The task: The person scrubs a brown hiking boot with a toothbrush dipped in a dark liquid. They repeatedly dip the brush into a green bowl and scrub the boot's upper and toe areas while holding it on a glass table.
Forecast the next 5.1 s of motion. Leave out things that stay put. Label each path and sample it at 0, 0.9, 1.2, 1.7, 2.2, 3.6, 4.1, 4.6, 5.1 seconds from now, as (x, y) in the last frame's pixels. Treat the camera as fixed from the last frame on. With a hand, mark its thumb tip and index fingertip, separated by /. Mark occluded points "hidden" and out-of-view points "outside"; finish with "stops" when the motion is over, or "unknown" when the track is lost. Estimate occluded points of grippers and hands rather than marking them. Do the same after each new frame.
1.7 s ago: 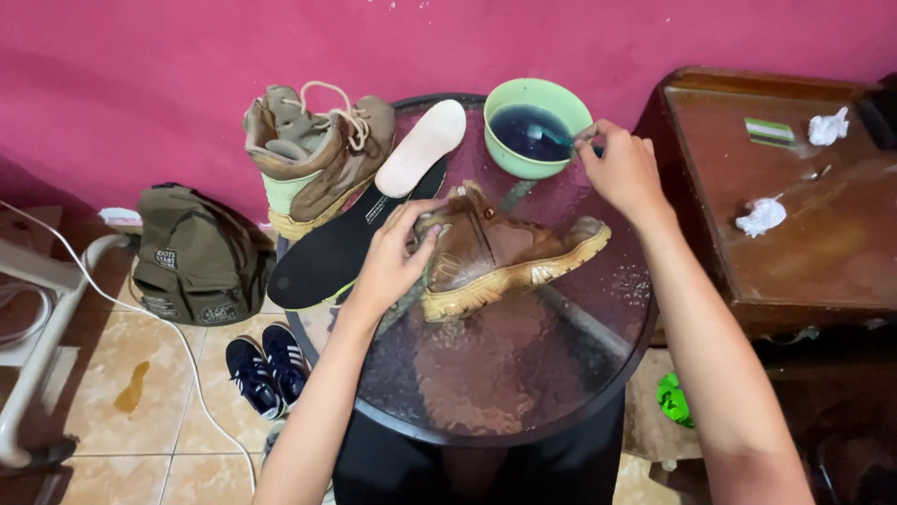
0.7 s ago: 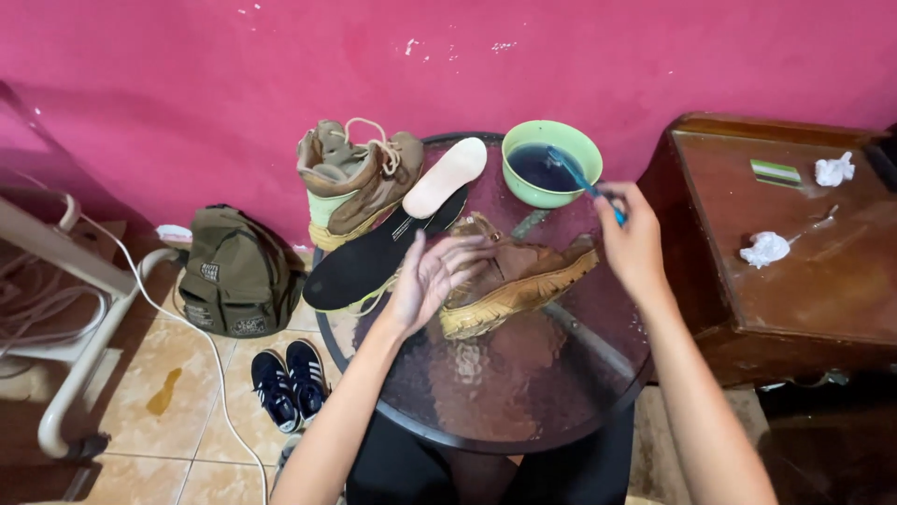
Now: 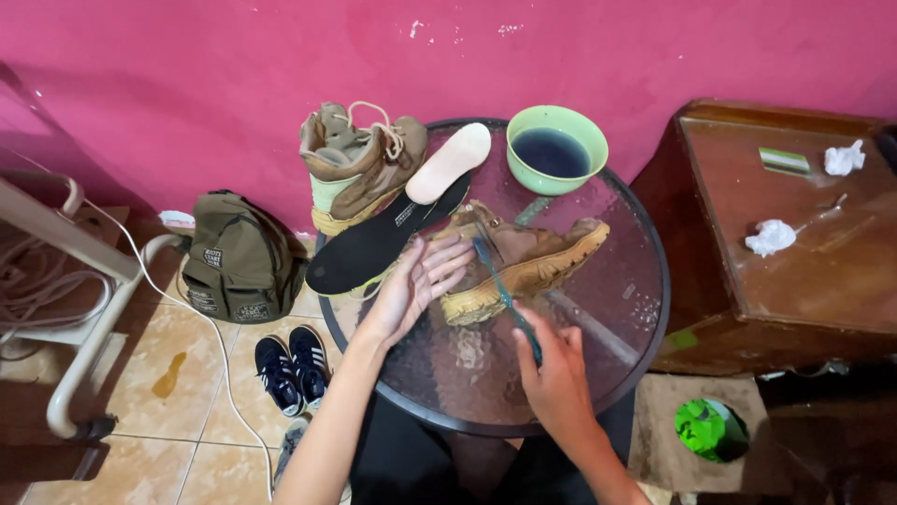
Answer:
blue toothbrush: (507, 300) (514, 289) (490, 316) (500, 289) (510, 292) (484, 316) (490, 314) (515, 298) (510, 310)
left hand: (422, 239)/(461, 236) (419, 229)/(457, 230) (413, 220)/(469, 239) (413, 224)/(467, 248) (425, 237)/(467, 244) (479, 317)/(476, 255) (485, 323)/(476, 252) (458, 283)/(480, 253) (452, 270)/(471, 251)
right hand: (517, 338)/(514, 308) (528, 325)/(527, 293) (500, 339)/(492, 314) (515, 321)/(514, 288) (521, 326)/(519, 297) (509, 351)/(500, 326) (514, 350)/(502, 322) (537, 335)/(536, 315) (536, 353)/(536, 326)

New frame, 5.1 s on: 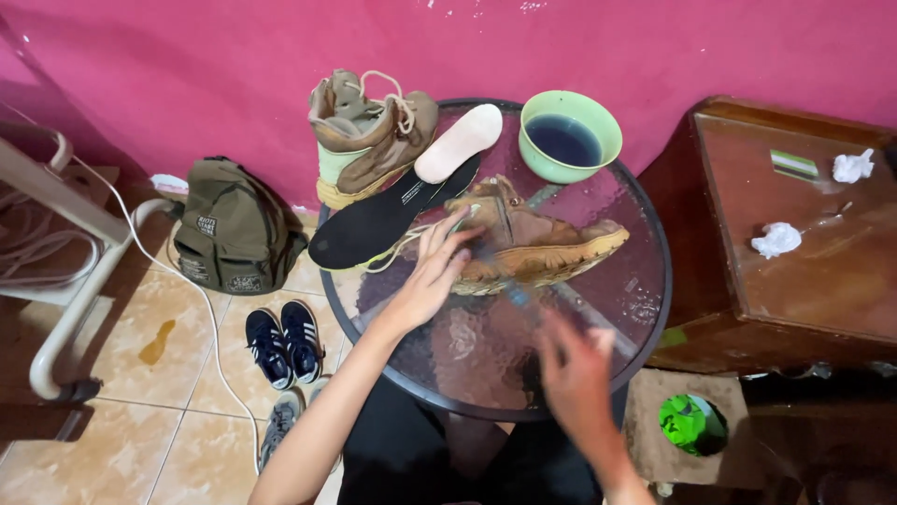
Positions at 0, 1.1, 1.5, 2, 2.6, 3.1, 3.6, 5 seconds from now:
blue toothbrush: (517, 296) (514, 304) (517, 299) (523, 298) (575, 271) (604, 143) (600, 139) (511, 259)
left hand: (464, 251)/(484, 233) (473, 271)/(504, 214) (484, 267)/(482, 199) (480, 252)/(461, 202) (402, 217)/(442, 195) (387, 217)/(445, 204) (432, 197)/(438, 234) (428, 174)/(482, 178)
right hand: (541, 340)/(542, 314) (536, 350)/(527, 320) (537, 340)/(530, 315) (540, 338)/(532, 310) (594, 313)/(589, 293) (614, 136)/(617, 143) (599, 136)/(602, 138) (529, 279)/(521, 265)

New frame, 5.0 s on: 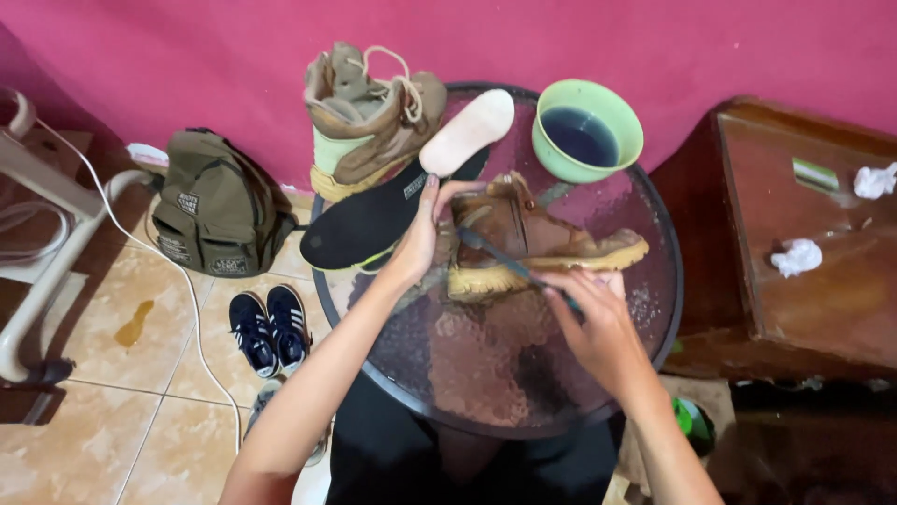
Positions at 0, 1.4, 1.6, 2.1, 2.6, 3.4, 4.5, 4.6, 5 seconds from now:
blue toothbrush: (521, 271) (524, 295) (554, 276) (562, 277) (569, 282) (540, 247) (494, 264) (512, 255) (518, 319)
brown hiking boot with side zipper: (530, 244) (534, 245) (530, 240) (534, 243) (532, 241) (531, 247) (537, 252) (534, 260) (537, 261)
left hand: (434, 172)/(493, 179) (454, 191)/(426, 201) (483, 222)/(461, 213) (445, 187)/(437, 231) (457, 199)/(458, 164) (457, 209)/(484, 177) (440, 218)/(472, 176) (448, 227)/(476, 181) (466, 227)/(493, 193)
right hand: (540, 294)/(532, 279) (547, 335)/(538, 305) (576, 316)/(567, 288) (583, 314)/(574, 290) (588, 321)/(585, 301) (556, 276)/(553, 260) (506, 284)/(499, 274) (528, 284)/(521, 269) (536, 364)/(529, 327)

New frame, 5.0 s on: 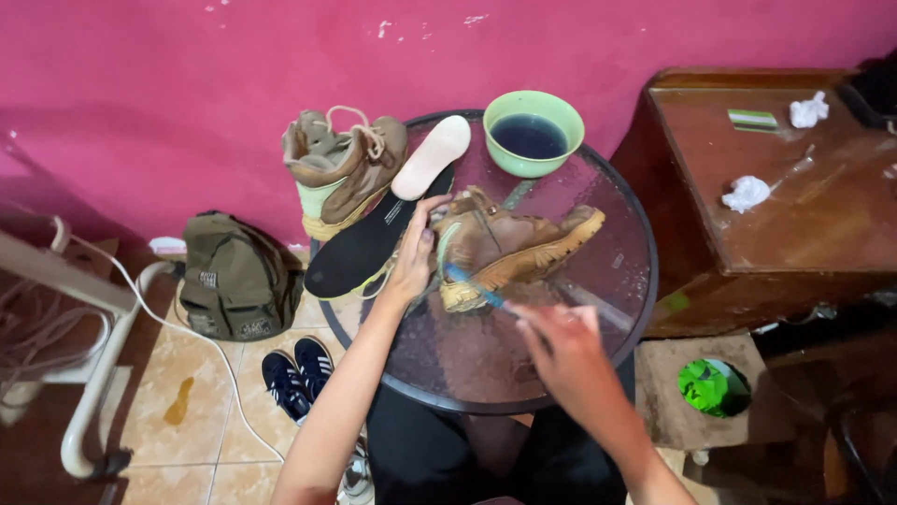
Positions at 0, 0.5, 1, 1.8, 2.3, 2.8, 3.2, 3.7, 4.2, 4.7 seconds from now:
blue toothbrush: (495, 299) (507, 311) (522, 310) (542, 290) (539, 280) (542, 272) (524, 258) (497, 270) (519, 252) (561, 277)
brown hiking boot with side zipper: (505, 247) (495, 246) (493, 245) (501, 248) (507, 250) (507, 247) (504, 248) (504, 246) (500, 245) (495, 216)
left hand: (427, 229)/(450, 199) (452, 225)/(445, 199) (445, 221)/(441, 201) (452, 235)/(444, 208) (462, 246)/(454, 217) (467, 245)/(461, 217) (464, 246)/(457, 219) (452, 243)/(446, 221) (447, 240)/(438, 219) (504, 267)/(521, 270)
right hand: (519, 333)/(507, 304) (535, 353)/(524, 323) (547, 344)/(534, 320) (554, 325)/(553, 304) (550, 317)/(547, 293) (553, 304)/(549, 286) (538, 293)/(535, 274) (516, 310)/(505, 285) (533, 288)/(529, 261) (571, 305)/(566, 291)

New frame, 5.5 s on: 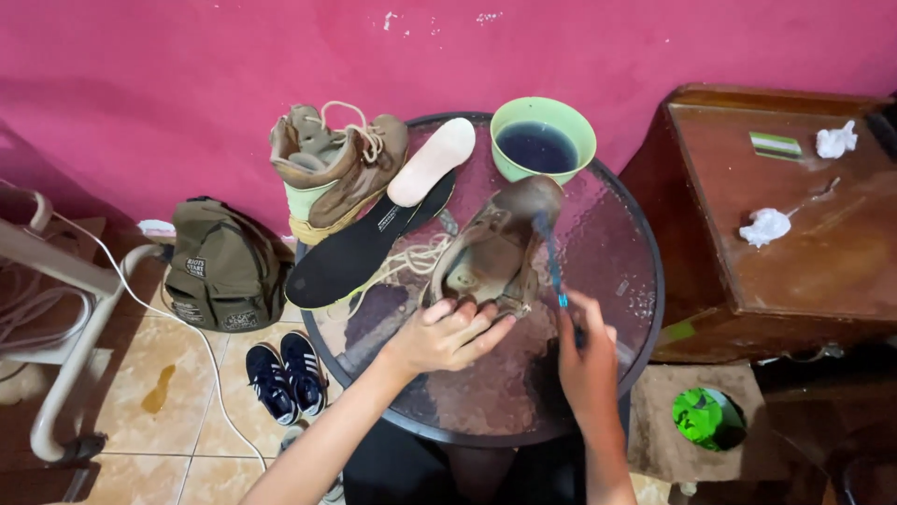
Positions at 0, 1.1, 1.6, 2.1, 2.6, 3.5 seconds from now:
blue toothbrush: (558, 281) (592, 276) (590, 278) (574, 281) (516, 305) (528, 300)
brown hiking boot with side zipper: (493, 250) (514, 254) (501, 262) (474, 255) (467, 256) (465, 259)
left hand: (490, 332)/(512, 318) (498, 321)/(512, 302) (476, 259)/(458, 228) (428, 220)/(409, 198) (417, 224)/(395, 203) (407, 216)/(408, 211)
right hand: (563, 314)/(560, 294) (610, 307)/(605, 295) (597, 306)/(595, 284) (582, 315)/(582, 296) (538, 349)/(537, 326) (547, 335)/(538, 312)

